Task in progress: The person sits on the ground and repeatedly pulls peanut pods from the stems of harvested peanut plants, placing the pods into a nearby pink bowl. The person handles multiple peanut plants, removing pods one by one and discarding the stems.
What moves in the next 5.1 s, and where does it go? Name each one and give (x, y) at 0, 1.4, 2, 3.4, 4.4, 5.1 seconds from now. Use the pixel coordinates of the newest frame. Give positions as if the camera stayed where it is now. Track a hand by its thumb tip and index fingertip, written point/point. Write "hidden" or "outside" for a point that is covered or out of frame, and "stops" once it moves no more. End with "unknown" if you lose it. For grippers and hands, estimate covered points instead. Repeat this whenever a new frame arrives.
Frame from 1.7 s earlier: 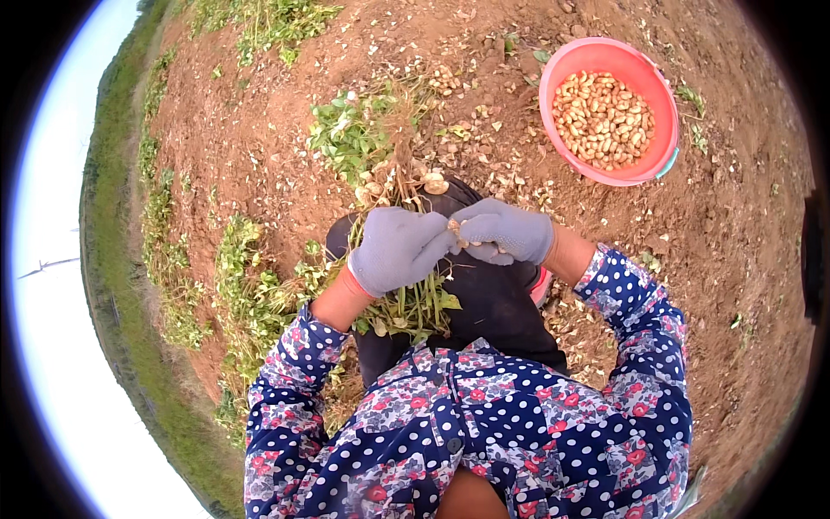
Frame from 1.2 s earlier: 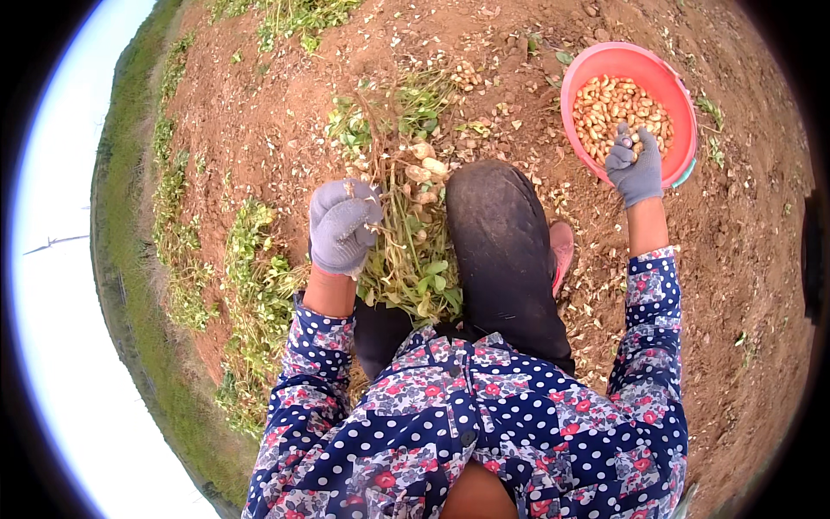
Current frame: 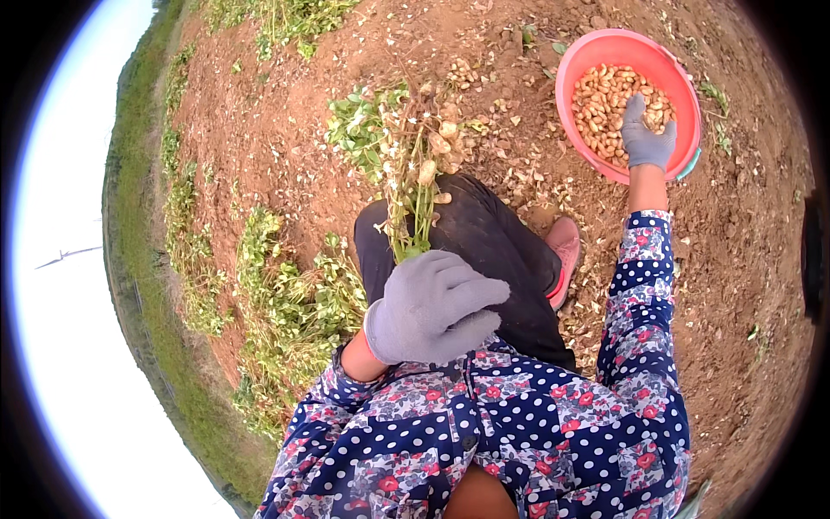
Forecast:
leafy peanut plant with pods: (411, 201) (410, 189) (415, 185) (416, 209) (427, 198) (439, 191)
left hand: (492, 314)/(502, 294) (446, 222)/(443, 222) (452, 206)/(460, 182) (343, 243)/(344, 230) (428, 194)/(417, 175) (455, 212)/(453, 195)
right hand: (660, 112)/(642, 97) (609, 132)/(576, 127) (461, 184)/(481, 184) (628, 151)/(596, 144) (454, 193)/(461, 178) (477, 182)/(479, 191)

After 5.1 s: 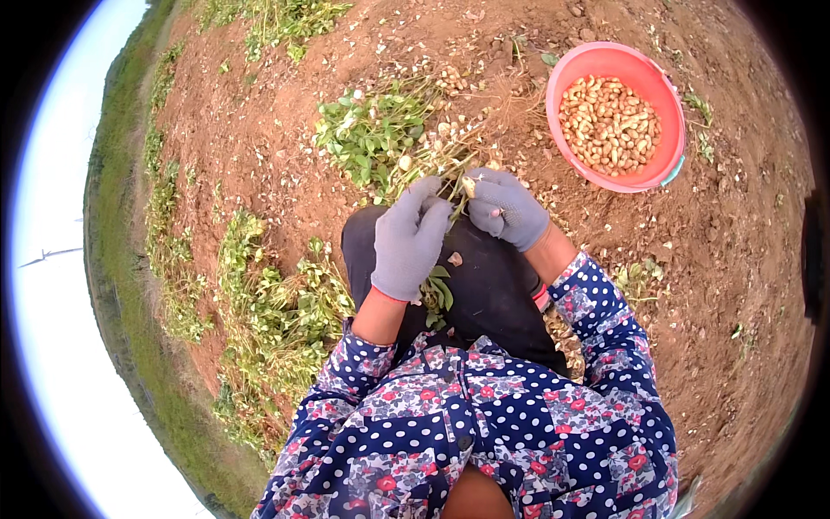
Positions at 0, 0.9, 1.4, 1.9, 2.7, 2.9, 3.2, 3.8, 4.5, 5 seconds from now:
leafy peanut plant with pods: (434, 195) (428, 188) (428, 188) (428, 194) (410, 196) (412, 196) (410, 201) (409, 198) (422, 196) (421, 198)
pale peanut pod: (468, 187) (440, 222) hidden hidden hidden hidden hidden hidden hidden hidden
pale peanut pod: hidden hidden hidden hidden (430, 142) (438, 145) (442, 143) (456, 138) hidden hidden
left hand: (449, 216)/(447, 199) (446, 224)/(445, 212) (485, 237)/(488, 207) (452, 158)/(454, 143) (418, 139)/(415, 135) (425, 145)/(425, 139) (432, 148)/(431, 144) (442, 149)/(445, 138) (426, 145)/(429, 131) (460, 124)/(436, 105)
right hand: (470, 187)/(471, 196) (491, 194)/(469, 183) (595, 144)/(569, 139) (455, 175)/(452, 168) (427, 219)/(425, 213) (451, 187)/(452, 169) (439, 154)/(445, 135) (449, 145)/(452, 124) (599, 104)/(580, 101) (457, 154)/(473, 142)

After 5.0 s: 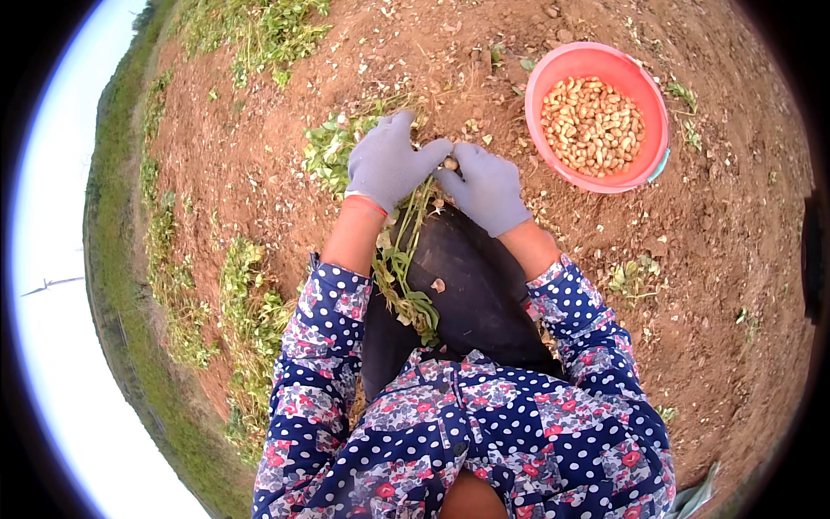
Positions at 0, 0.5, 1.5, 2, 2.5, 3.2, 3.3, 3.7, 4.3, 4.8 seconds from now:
leafy peanut plant with pods: (405, 221) (402, 223) (401, 224) (403, 220) (400, 237) (406, 247) (406, 249) (398, 236) (403, 231) (403, 231)
left hand: (439, 143)/(416, 126) (421, 142)/(397, 128) (446, 204)/(441, 203) (426, 199)/(428, 186) (448, 179)/(456, 167) (456, 211)/(452, 208) (456, 207)/(450, 204) (438, 177)/(435, 176) (436, 177)/(427, 178) (405, 195)/(366, 160)
right hand: (439, 173)/(454, 159) (602, 113)/(584, 110) (459, 202)/(468, 205) (554, 137)/(534, 132) (454, 186)/(463, 175) (477, 214)/(479, 220) (490, 219)/(493, 231) (600, 148)/(574, 139) (537, 138)/(535, 144) (512, 139)/(499, 133)

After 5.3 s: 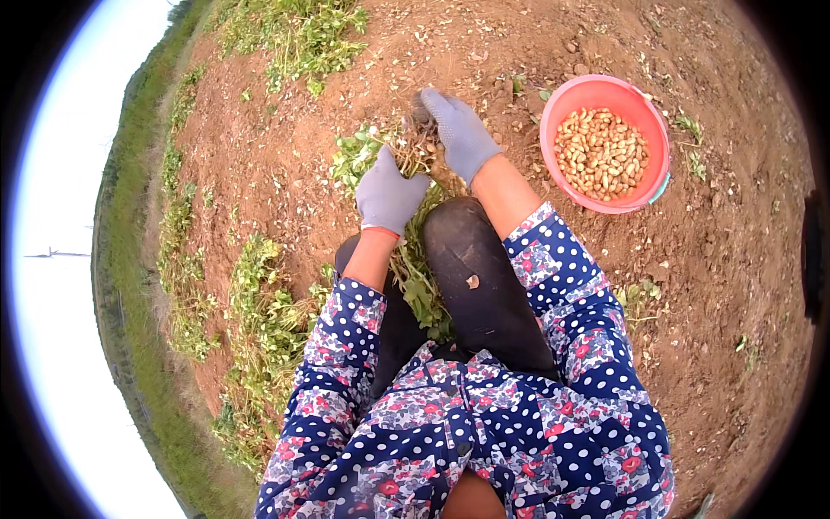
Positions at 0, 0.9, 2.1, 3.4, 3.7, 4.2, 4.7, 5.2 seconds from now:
leafy peanut plant with pods: (412, 214) (402, 211) (416, 234) (430, 243) (439, 254) (448, 266) (434, 258) (440, 266)
left hand: (423, 176)/(388, 159) (373, 162)/(354, 158) (398, 194)/(408, 180) (433, 195)/(411, 203) (439, 205)/(413, 206) (450, 227)/(431, 221) (418, 211)/(415, 202) (440, 226)/(436, 211)
right hand: (422, 95)/(413, 102) (526, 307)/(535, 280) (422, 239)/(443, 207) (422, 301)/(424, 302) (467, 201)/(466, 206) (449, 225)/(467, 228) (543, 173)/(533, 180) (466, 218)/(471, 210)

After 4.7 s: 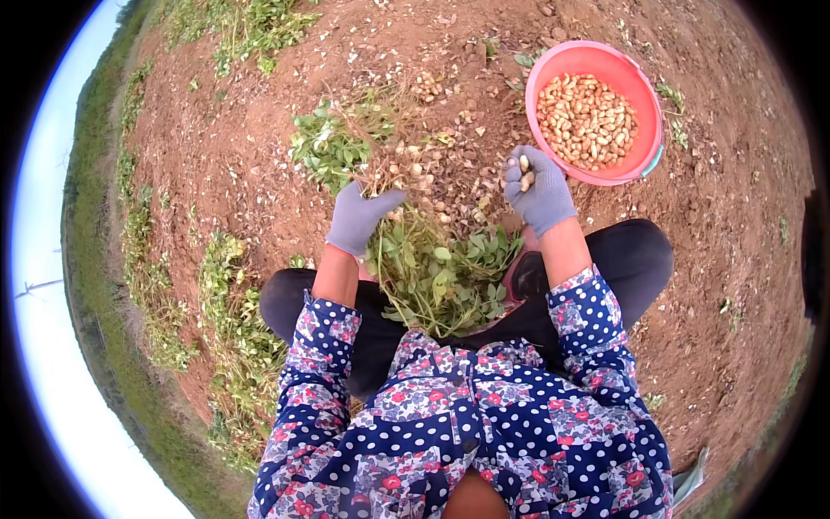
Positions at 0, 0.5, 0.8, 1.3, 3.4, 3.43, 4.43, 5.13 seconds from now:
leafy peanut plant with pods: (421, 244) (430, 253) (433, 257) (433, 269) (422, 251) (414, 245) (432, 265) (432, 273)
left hand: (399, 193)/(393, 182) (427, 208)/(418, 191) (444, 217)/(422, 206) (448, 222)/(416, 223) (392, 202)/(375, 215) (383, 201)/(370, 214) (413, 218)/(407, 228) (410, 219)/(409, 228)
right hand: (537, 144)/(526, 152) (456, 197)/(459, 188) (456, 199)/(462, 189) (458, 236)/(474, 233) (428, 284)/(426, 292) (433, 275)/(426, 285) (427, 233)/(426, 234) (425, 233)/(424, 253)

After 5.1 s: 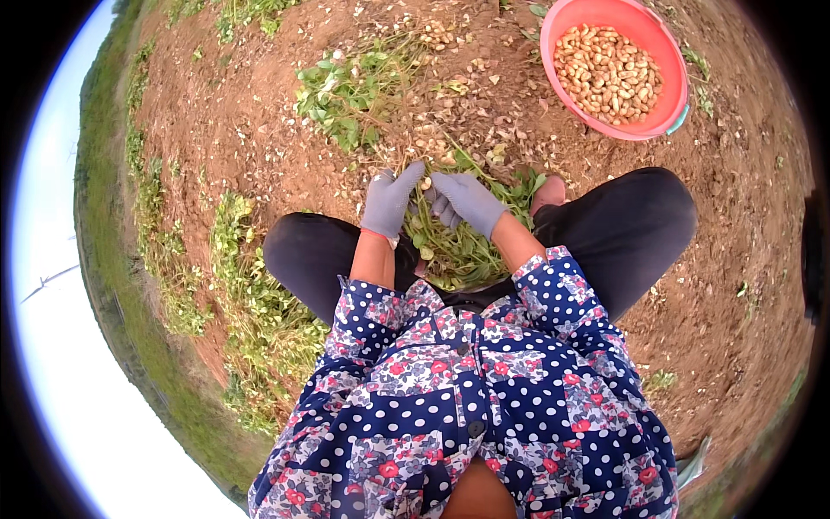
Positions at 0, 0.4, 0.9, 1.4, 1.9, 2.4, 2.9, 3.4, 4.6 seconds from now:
leafy peanut plant with pods: (441, 223) (442, 219) (442, 202) (404, 184) (445, 154) (418, 184) (435, 203) (423, 206) (422, 206)
pale peanut pod: (427, 184) (424, 182) (505, 100) hidden hidden hidden hidden hidden hidden
left hand: (417, 166)/(417, 175) (420, 160)/(413, 175) (407, 159)/(403, 165) (329, 147)/(351, 116) (391, 120)/(356, 107) (394, 167)/(400, 138) (399, 192)/(407, 143) (359, 145)/(388, 132) (379, 145)/(386, 132)
right hand: (433, 180)/(433, 201) (428, 184)/(433, 190) (513, 98)/(497, 109) (421, 183)/(409, 161) (435, 187)/(450, 174) (429, 212)/(440, 187) (461, 175)/(457, 153) (487, 149)/(480, 146) (431, 202)/(428, 178)

